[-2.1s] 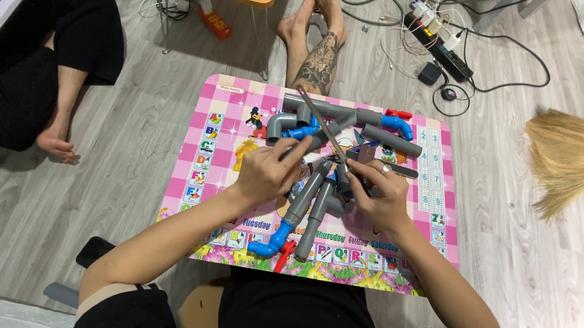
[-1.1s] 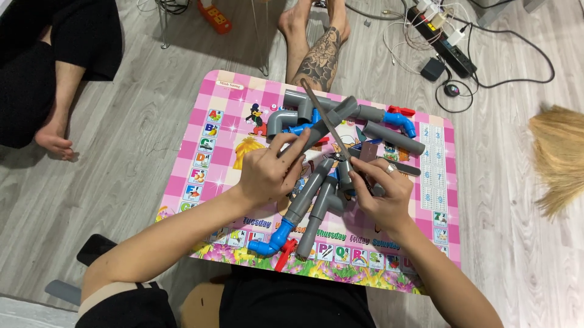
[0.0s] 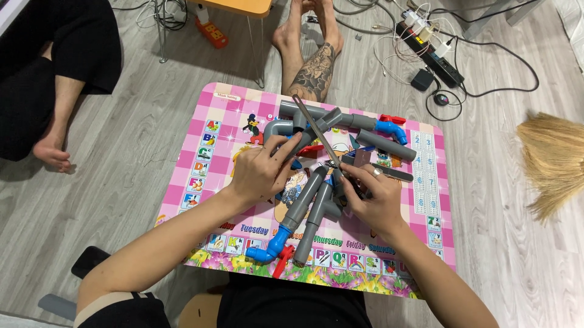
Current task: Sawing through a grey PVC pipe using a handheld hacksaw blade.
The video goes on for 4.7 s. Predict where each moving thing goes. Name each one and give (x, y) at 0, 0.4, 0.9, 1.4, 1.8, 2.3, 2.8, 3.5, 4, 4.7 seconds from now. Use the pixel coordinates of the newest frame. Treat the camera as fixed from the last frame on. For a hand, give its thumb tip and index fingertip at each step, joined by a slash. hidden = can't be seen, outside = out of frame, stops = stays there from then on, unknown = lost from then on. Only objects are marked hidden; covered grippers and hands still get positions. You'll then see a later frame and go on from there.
grey PVC pipe piece: (308, 136) (307, 137) (314, 143) (309, 138) (311, 138) (325, 159) (311, 139) (323, 155) (321, 154) (314, 148)
left hand: (292, 158)/(301, 133) (292, 157)/(302, 133) (297, 165)/(308, 140) (297, 164)/(307, 137) (298, 164)/(306, 136) (303, 173)/(319, 150) (297, 164)/(306, 136) (305, 172)/(316, 148) (301, 173)/(315, 147) (300, 171)/(310, 145)

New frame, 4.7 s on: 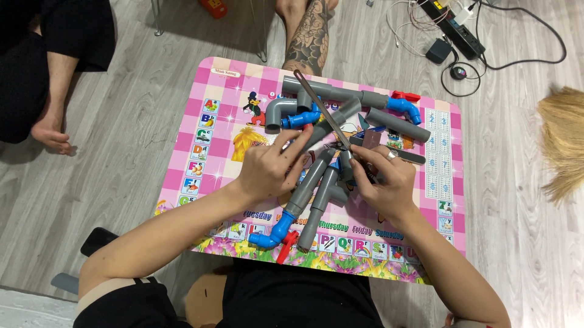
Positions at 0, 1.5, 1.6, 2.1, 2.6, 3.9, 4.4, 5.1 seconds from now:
grey PVC pipe piece: (319, 131) (306, 117) (306, 117) (324, 139) (301, 110) (316, 132) (316, 133) (320, 139)
left hand: (303, 155)/(315, 128) (295, 141)/(301, 112) (295, 143)/(301, 114) (306, 155)/(319, 132) (292, 138)/(302, 112) (300, 151)/(313, 126) (300, 149)/(313, 125) (303, 154)/(316, 130)

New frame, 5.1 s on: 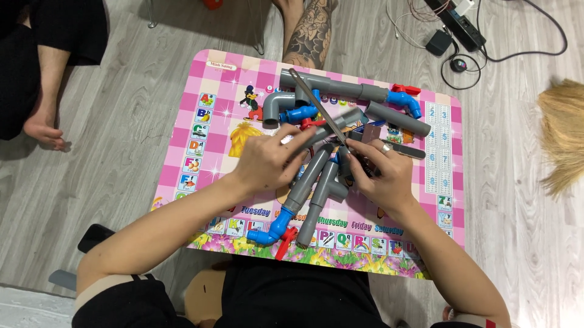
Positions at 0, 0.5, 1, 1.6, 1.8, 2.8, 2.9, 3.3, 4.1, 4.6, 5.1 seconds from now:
grey PVC pipe piece: (320, 135) (306, 116) (314, 122) (329, 142) (317, 126) (306, 113) (318, 127) (312, 119) (310, 118) (309, 116) (317, 125)
left hand: (303, 150)/(317, 125) (295, 140)/(304, 112) (299, 144)/(309, 118) (306, 155)/(324, 134) (300, 146)/(315, 121) (293, 136)/(303, 110) (299, 144)/(311, 119) (297, 141)/(306, 115) (297, 140)/(306, 114) (295, 137)/(303, 111) (301, 145)/(312, 120)

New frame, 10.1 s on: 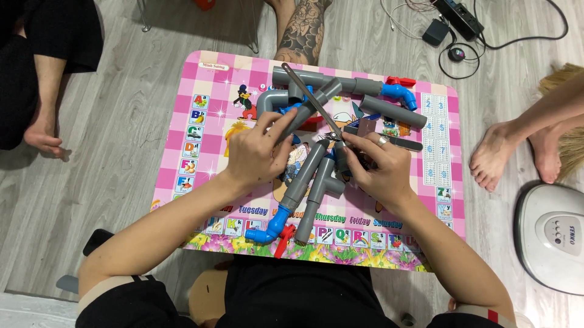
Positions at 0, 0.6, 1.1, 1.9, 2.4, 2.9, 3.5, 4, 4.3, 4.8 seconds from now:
grey PVC pipe piece: (303, 113) (315, 129) (298, 109) (301, 108) (299, 109) (314, 129) (304, 115) (321, 134) (321, 135) (293, 104)
left hand: (291, 138)/(298, 110) (298, 151)/(311, 124) (287, 135)/(297, 108) (291, 134)/(299, 109) (291, 133)/(295, 109) (298, 144)/(308, 120) (296, 139)/(300, 112) (308, 153)/(316, 129) (307, 152)/(316, 129) (286, 126)/(287, 101)

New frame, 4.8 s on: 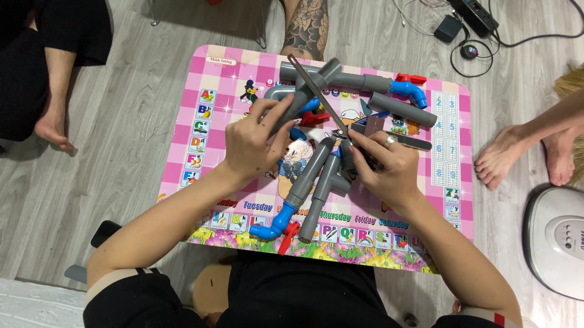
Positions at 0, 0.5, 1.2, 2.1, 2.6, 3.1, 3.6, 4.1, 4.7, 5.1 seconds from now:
grey PVC pipe piece: (300, 100) (307, 104) (301, 102) (302, 101) (316, 118) (318, 121) (311, 112) (310, 112) (307, 117) (307, 117)
left hand: (293, 123)/(294, 97) (298, 130)/(305, 104) (291, 127)/(296, 99) (289, 125)/(297, 98) (298, 139)/(313, 113) (302, 144)/(314, 118) (295, 134)/(306, 109) (294, 134)/(306, 110) (291, 136)/(302, 110) (293, 141)/(298, 116)

